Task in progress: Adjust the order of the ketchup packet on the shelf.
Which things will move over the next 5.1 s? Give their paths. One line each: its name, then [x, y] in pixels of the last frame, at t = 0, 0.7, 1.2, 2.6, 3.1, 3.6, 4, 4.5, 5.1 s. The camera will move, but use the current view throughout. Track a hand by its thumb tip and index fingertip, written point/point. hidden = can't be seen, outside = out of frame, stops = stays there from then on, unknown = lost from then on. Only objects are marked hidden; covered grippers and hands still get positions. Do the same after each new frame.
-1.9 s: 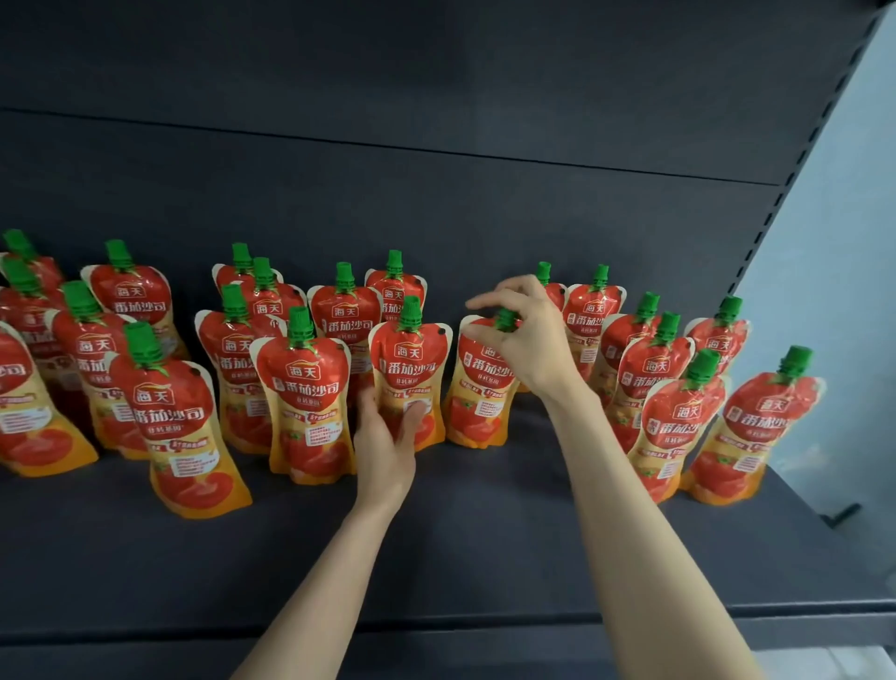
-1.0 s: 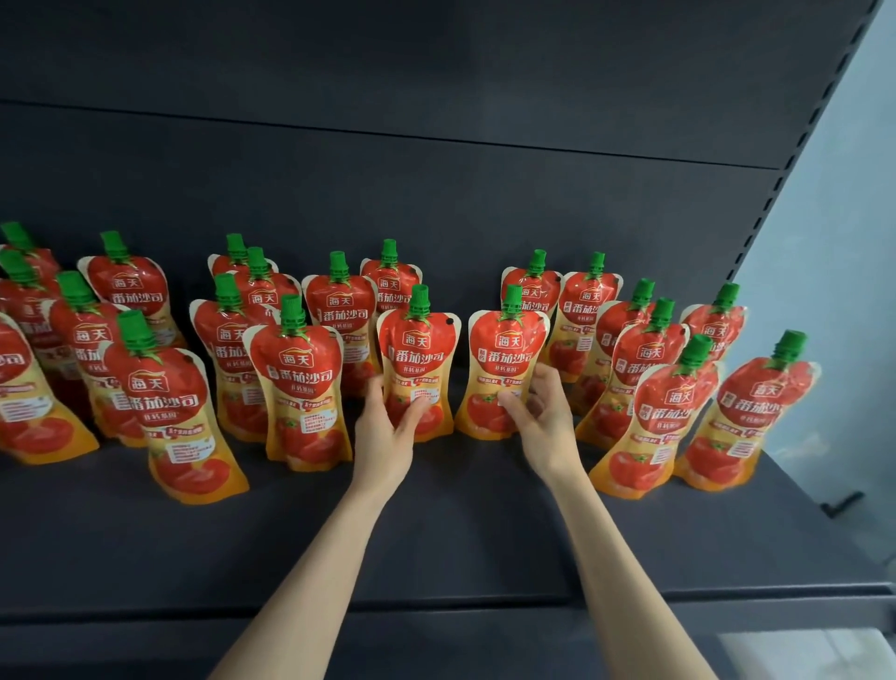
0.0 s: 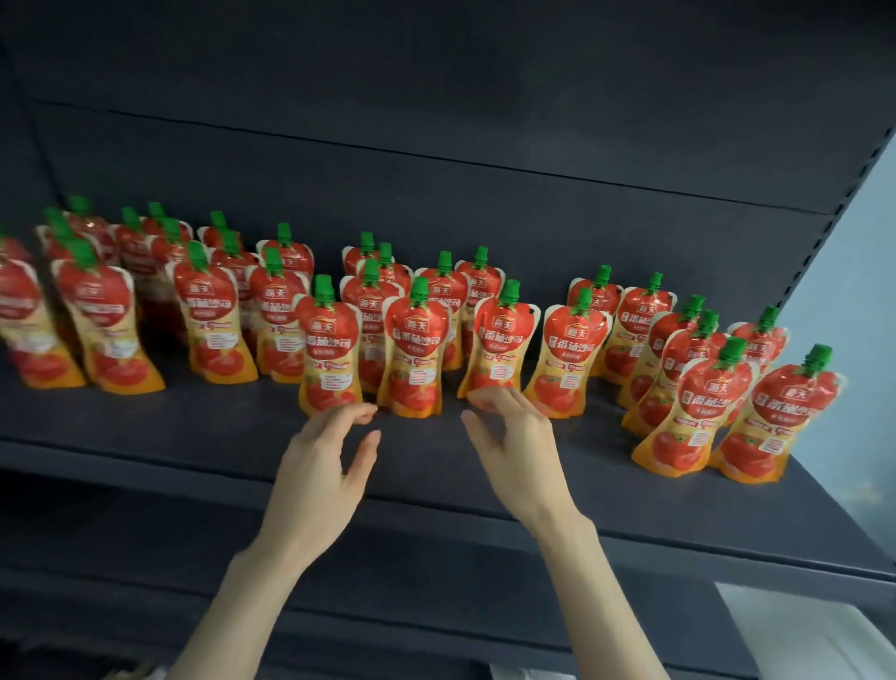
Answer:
red ketchup pouch with green cap: hidden [64, 224] [64, 224] [64, 224] [62, 215] [75, 208] [71, 206] [58, 201] outside
red ketchup pouch with green cap: hidden [168, 230] [168, 230] [168, 230] [162, 227] [180, 234] [174, 233] [167, 229] [152, 222]
red ketchup pouch with green cap: [218, 243] [218, 243] [218, 243] [218, 243] [218, 243] [218, 243] [218, 243] [218, 243] [151, 214]
red ketchup pouch with green cap: [106, 322] [106, 322] [115, 322] [151, 346] stops
red ketchup pouch with green cap: [28, 322] [28, 322] [32, 316] [54, 334] stops
left hand: [375, 435]/[377, 408] outside [18, 327]/[2, 291] [46, 178]/[57, 165] [103, 198]/[112, 205] [134, 200]/[138, 205] [136, 202]/[141, 215] [137, 205]/[143, 215] [123, 198]/[139, 196]
right hand: [466, 409]/[465, 393] [16, 401]/[27, 384] [70, 324]/[133, 293] [83, 181]/[107, 179] [147, 204]/[158, 209] [174, 203]/[181, 210] [171, 203]/[178, 212] [167, 202]/[179, 209] [201, 226]/[209, 223]

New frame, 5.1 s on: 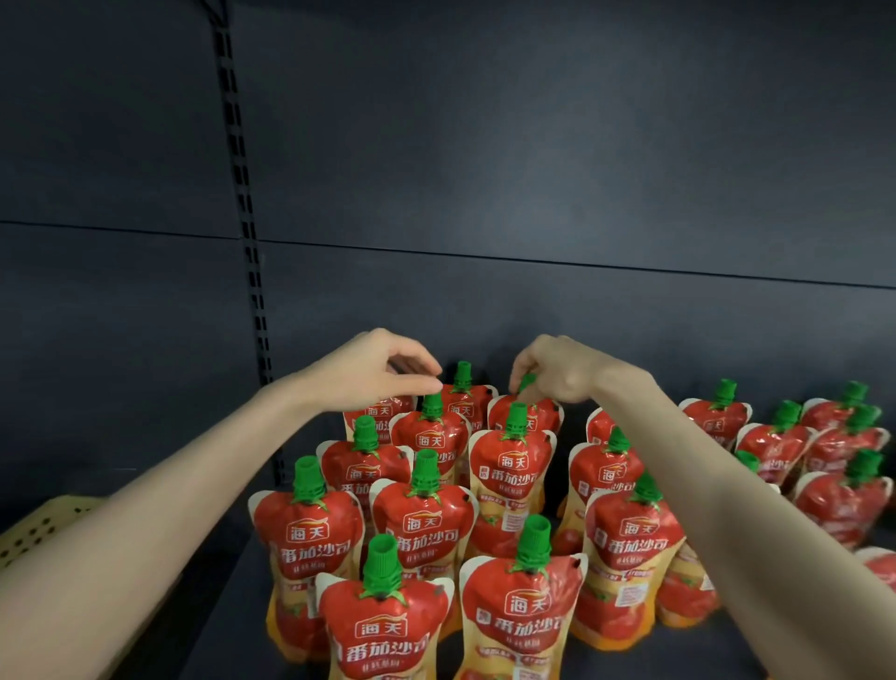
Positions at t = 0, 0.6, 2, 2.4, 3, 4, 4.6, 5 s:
red ketchup pouch with green cap: [430, 437] [416, 433] [381, 430] stops
red ketchup pouch with green cap: [510, 474] [510, 474] [463, 452] stops
red ketchup pouch with green cap: [529, 415] [537, 458] stops
left hand: [442, 382]/[448, 371] [420, 395]/[426, 395] [378, 392]/[391, 397] [375, 394]/[389, 401] [363, 368]/[377, 365] [385, 369]/[396, 376] [386, 370]/[394, 375] [374, 353]/[381, 351]
right hand: [515, 398]/[508, 387] [482, 369]/[490, 363] [440, 414]/[440, 412] [441, 415]/[439, 416] [444, 382]/[446, 375] [450, 376]/[447, 376] [452, 368]/[446, 371] [450, 366]/[461, 355]

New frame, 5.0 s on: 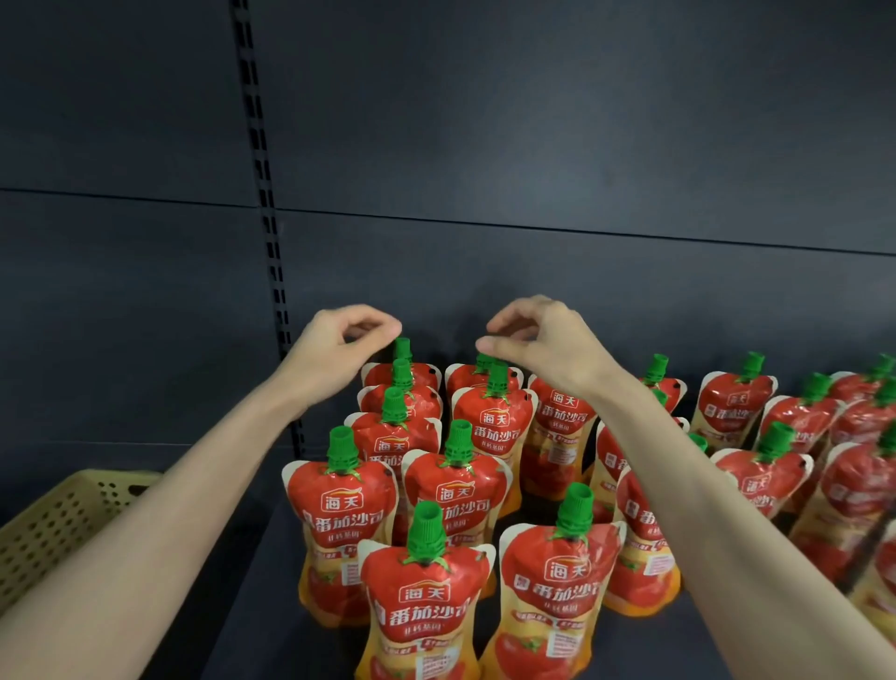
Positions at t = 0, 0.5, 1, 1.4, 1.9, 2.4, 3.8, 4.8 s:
red ketchup pouch with green cap: [493, 425] [486, 424] [483, 405] stops
red ketchup pouch with green cap: [393, 440] [393, 440] [393, 440] [395, 440] [401, 454] [401, 456] [398, 459] [396, 443]
red ketchup pouch with green cap: [456, 495] [456, 495] [456, 495] [457, 490] [498, 465] [492, 465] [492, 464] [490, 433]
red ketchup pouch with green cap: [554, 596] [554, 596] [554, 596] [554, 596] [554, 596] [554, 596] [554, 596] [528, 559]
left hand: [398, 325]/[405, 324] [409, 364]/[418, 362] [392, 345]/[400, 341] [404, 401]/[417, 395] [405, 400]/[420, 397] [405, 401]/[421, 398] [395, 390]/[409, 395] [357, 514]/[358, 478]
right hand: [477, 338]/[486, 327] [473, 383]/[469, 370] [480, 354]/[486, 342] [457, 452]/[447, 426] [502, 418]/[495, 392] [496, 417]/[489, 394] [501, 409]/[494, 390] [508, 512]/[525, 482]

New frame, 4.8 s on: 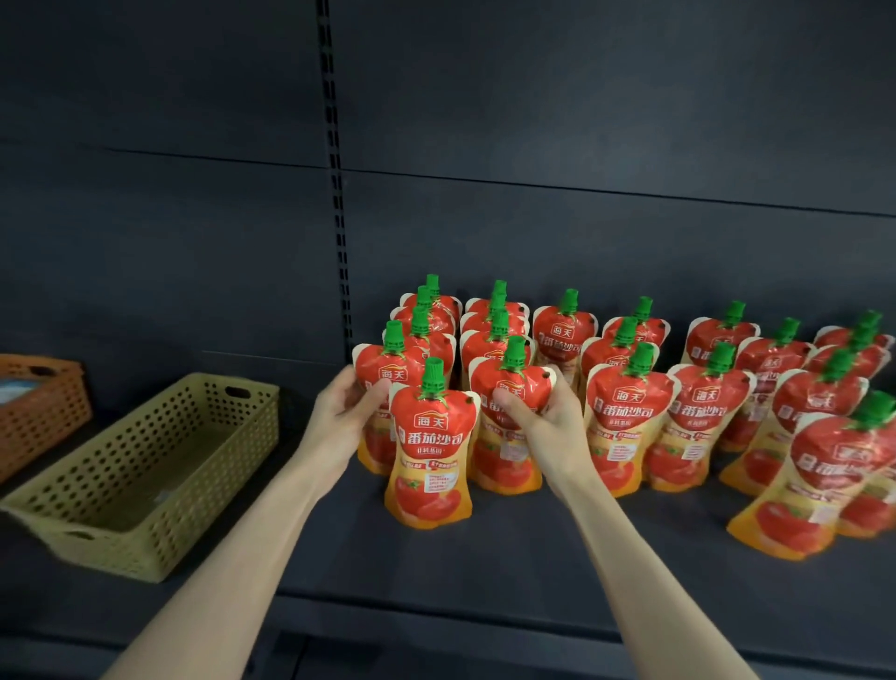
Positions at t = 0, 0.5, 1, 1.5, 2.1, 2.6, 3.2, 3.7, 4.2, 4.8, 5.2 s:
red ketchup pouch with green cap: [384, 400] [391, 392] [403, 389] [406, 388] [404, 390] [412, 366] stops
red ketchup pouch with green cap: [508, 421] [509, 410] [499, 407] [501, 408] [497, 410] [503, 386] stops
red ketchup pouch with green cap: [431, 450] [431, 450] [431, 450] [431, 450] [431, 450] [428, 449] [415, 461] [403, 443] stops
red ketchup pouch with green cap: [623, 423] [623, 423] [623, 423] [623, 423] [623, 423] [617, 429] [545, 454] [497, 447] stops
left hand: [390, 378]/[392, 362] [396, 417]/[394, 397] [400, 420]/[392, 405] [403, 420]/[395, 408] [403, 423]/[396, 403] [454, 477]/[419, 437] [436, 502]/[414, 470] [408, 498]/[385, 463] [401, 495]/[382, 455] stops
right hand: [496, 387]/[511, 369] [498, 415]/[513, 372] [494, 417]/[503, 397] [498, 416]/[503, 396] [496, 419]/[514, 395] [604, 448]/[662, 422] [546, 477]/[545, 460] [481, 499]/[505, 461] stops

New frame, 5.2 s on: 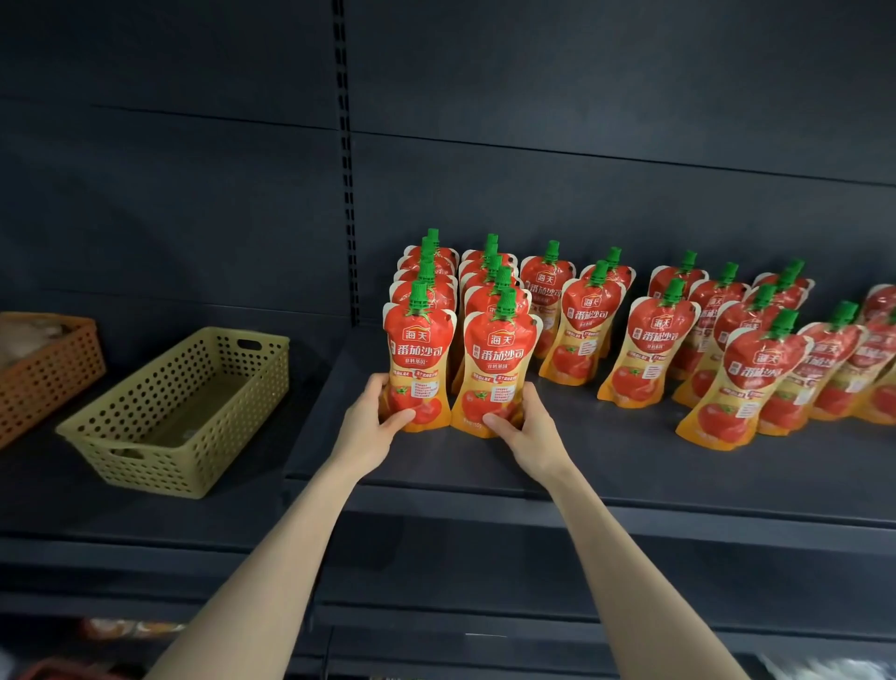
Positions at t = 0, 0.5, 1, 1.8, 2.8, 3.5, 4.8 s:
red ketchup pouch with green cap: [545, 292] [545, 292] [545, 292] [547, 286] [564, 282] [560, 272] [560, 272]
red ketchup pouch with green cap: [582, 328] [582, 328] [582, 328] [582, 328] [582, 328] [582, 328] [562, 328]
red ketchup pouch with green cap: [651, 348] [651, 348] [651, 348] [651, 348] [651, 348] [651, 348] [628, 338]
left hand: [417, 405]/[398, 375] [406, 425]/[381, 388] [584, 293]/[583, 282] [563, 258]/[556, 251] [580, 252]/[577, 255] [610, 230]/[596, 232] [583, 338]/[534, 310]
right hand: [483, 410]/[500, 382] [504, 422]/[528, 388] [652, 298]/[644, 290] [613, 258]/[607, 253] [627, 255]/[619, 256] [650, 237]/[645, 236] [616, 330]/[635, 316]

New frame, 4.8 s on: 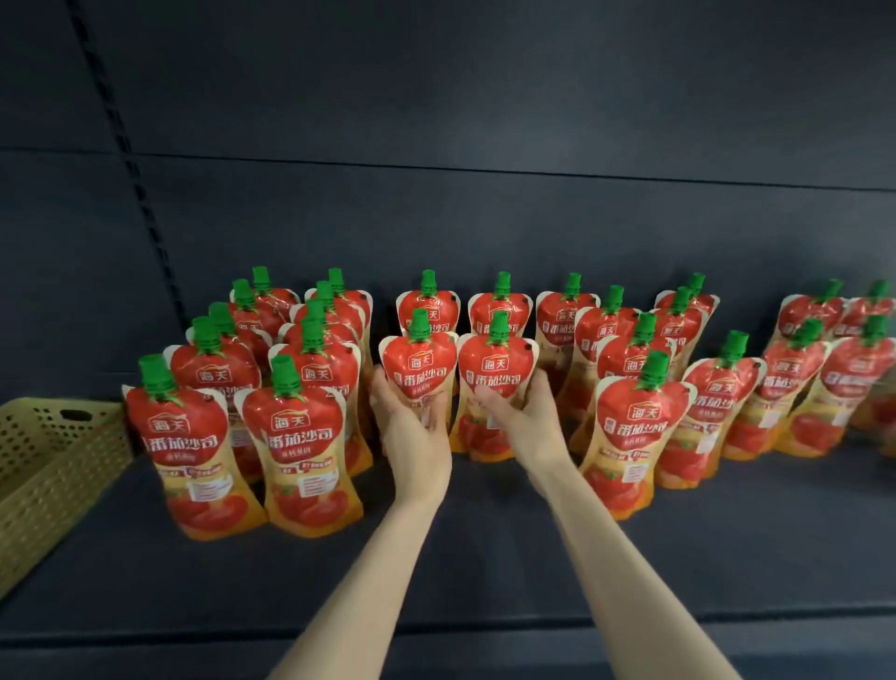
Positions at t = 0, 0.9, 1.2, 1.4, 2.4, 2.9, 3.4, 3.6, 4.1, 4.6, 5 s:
red ketchup pouch with green cap: [417, 381] [429, 367] [429, 364] [429, 362] [427, 353] stops
red ketchup pouch with green cap: [494, 390] [503, 369] [501, 365] [500, 364] [501, 351] stops
red ketchup pouch with green cap: [631, 440] [631, 440] [631, 440] [631, 440] [631, 440] [631, 440] [608, 430] [609, 433] [569, 442] [429, 418] [433, 400]
red ketchup pouch with green cap: [710, 415] [710, 415] [710, 415] [710, 415] [710, 415] [710, 415] [710, 415] [711, 412] [686, 429] [536, 414] [512, 399]
left hand: [441, 392]/[380, 361] [440, 398]/[403, 379] [438, 393]/[401, 379] [437, 393]/[400, 379] [424, 411]/[388, 391] [498, 470]/[500, 455] [657, 471]/[606, 433] [666, 469]/[618, 443] [617, 477]/[591, 456] [455, 445]/[431, 417] [446, 443]/[405, 400]
right hand: [475, 382]/[506, 359] [487, 394]/[518, 372] [486, 391]/[515, 371] [485, 390]/[516, 369] [493, 399]/[531, 373] [581, 464]/[577, 450] [714, 464]/[716, 446] [705, 448]/[728, 419] [675, 465]/[677, 462] [533, 442]/[536, 436] [503, 442]/[517, 415]

